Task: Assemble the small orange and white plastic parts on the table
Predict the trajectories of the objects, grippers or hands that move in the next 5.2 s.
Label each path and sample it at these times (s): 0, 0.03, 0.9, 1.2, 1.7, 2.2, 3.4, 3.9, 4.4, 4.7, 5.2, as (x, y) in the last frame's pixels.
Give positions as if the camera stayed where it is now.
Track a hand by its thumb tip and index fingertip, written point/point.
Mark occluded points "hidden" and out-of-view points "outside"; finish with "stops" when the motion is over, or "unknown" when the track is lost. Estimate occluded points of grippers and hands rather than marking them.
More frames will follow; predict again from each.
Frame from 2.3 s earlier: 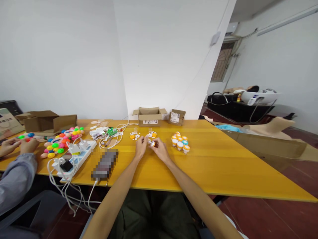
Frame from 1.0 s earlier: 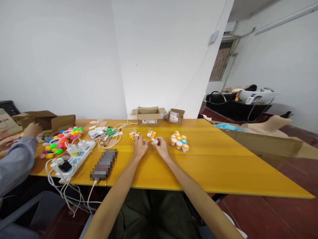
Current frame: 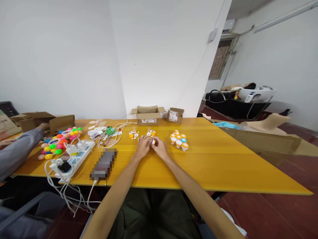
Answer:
left hand: (150, 141)/(154, 143) (150, 141)/(154, 143) (150, 140)/(153, 142) (150, 140)/(153, 142) (151, 139)/(153, 142) (151, 139)/(153, 142) (148, 137)/(151, 138) (148, 138)/(150, 136) (152, 140)/(152, 138) (155, 141)/(155, 139) (155, 141)/(156, 140)
right hand: (150, 144)/(149, 140) (150, 144)/(149, 140) (150, 143)/(148, 140) (150, 143)/(148, 140) (150, 143)/(147, 140) (150, 143)/(146, 140) (150, 145)/(149, 141) (150, 147)/(148, 144) (152, 138)/(150, 139) stops

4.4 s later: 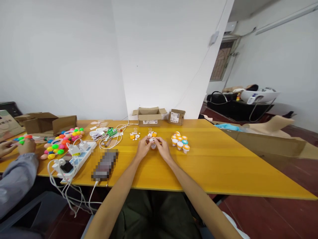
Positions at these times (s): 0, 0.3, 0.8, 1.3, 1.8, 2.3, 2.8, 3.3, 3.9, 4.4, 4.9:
left hand: (153, 141)/(153, 140) (156, 142)/(156, 140) (157, 143)/(157, 141) (156, 143)/(156, 140) (149, 141)/(151, 140) (147, 143)/(150, 143) stops

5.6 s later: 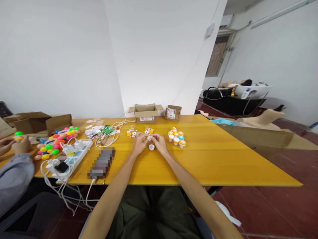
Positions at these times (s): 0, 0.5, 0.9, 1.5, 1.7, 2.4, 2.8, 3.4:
left hand: (149, 139)/(150, 137) (151, 139)/(152, 136) (150, 139)/(151, 136) (148, 138)/(151, 139) (146, 138)/(150, 139) (140, 140)/(142, 139) (141, 143)/(142, 141) (142, 142)/(142, 139)
right hand: (149, 137)/(149, 138) (150, 136)/(150, 141) (150, 135)/(150, 142) (149, 137)/(150, 143) (149, 138)/(149, 144) (148, 138)/(149, 143) (146, 141)/(146, 144) (147, 143)/(144, 143)

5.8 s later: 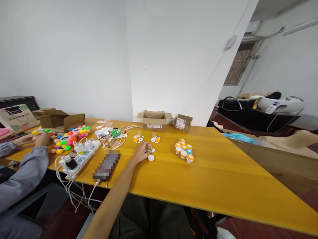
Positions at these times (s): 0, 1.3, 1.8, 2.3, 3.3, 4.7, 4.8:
left hand: (149, 152)/(150, 146) (151, 153)/(151, 148) (150, 153)/(151, 148) (151, 151)/(151, 146) (151, 161)/(154, 155) (154, 162)/(154, 157) (154, 162)/(154, 157)

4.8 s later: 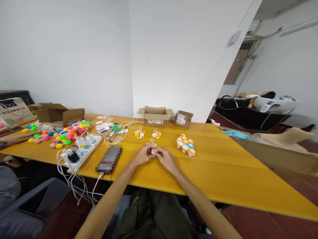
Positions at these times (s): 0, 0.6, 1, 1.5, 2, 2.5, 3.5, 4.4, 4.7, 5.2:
left hand: (155, 156)/(155, 152) (154, 156)/(155, 153) (153, 156)/(155, 153) (153, 155)/(153, 154) (153, 155)/(154, 155) (154, 155)/(153, 155) (155, 155)/(153, 156) (146, 147)/(148, 148) (150, 153)/(153, 150) (153, 154)/(154, 155)
right hand: (154, 153)/(152, 156) (156, 149)/(155, 152) (158, 149)/(156, 149) (160, 152)/(157, 153) (155, 152)/(152, 154) (154, 153)/(152, 155) (154, 153)/(153, 155) (154, 153)/(153, 155) (154, 153)/(153, 155) (156, 150)/(154, 152)

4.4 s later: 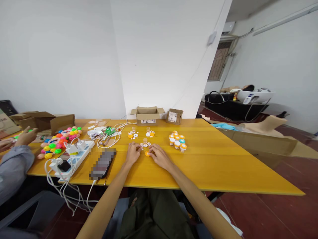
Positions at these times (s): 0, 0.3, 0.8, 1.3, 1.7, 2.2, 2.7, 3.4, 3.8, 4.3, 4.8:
round orange plastic cap: (148, 154) (148, 154) (148, 154) (148, 153) (149, 150) (149, 151) (149, 150) (151, 147) (150, 148) (149, 148) (147, 150)
left hand: (141, 148)/(143, 149) (145, 153)/(148, 150) (148, 154)/(149, 155) (148, 151)/(148, 154) (147, 149)/(147, 151) (148, 150)/(147, 152) (147, 151)/(146, 152) (143, 148)/(144, 149) (143, 148)/(145, 150) (147, 148)/(149, 146) (145, 149)/(149, 149)
right hand: (149, 153)/(148, 155) (149, 153)/(148, 154) (151, 149)/(149, 151) (151, 149)/(148, 151) (146, 153)/(145, 151) (147, 153)/(145, 150) (148, 154)/(145, 151) (150, 149)/(149, 146) (150, 151)/(147, 147) (148, 151)/(146, 147) (147, 153)/(145, 150)

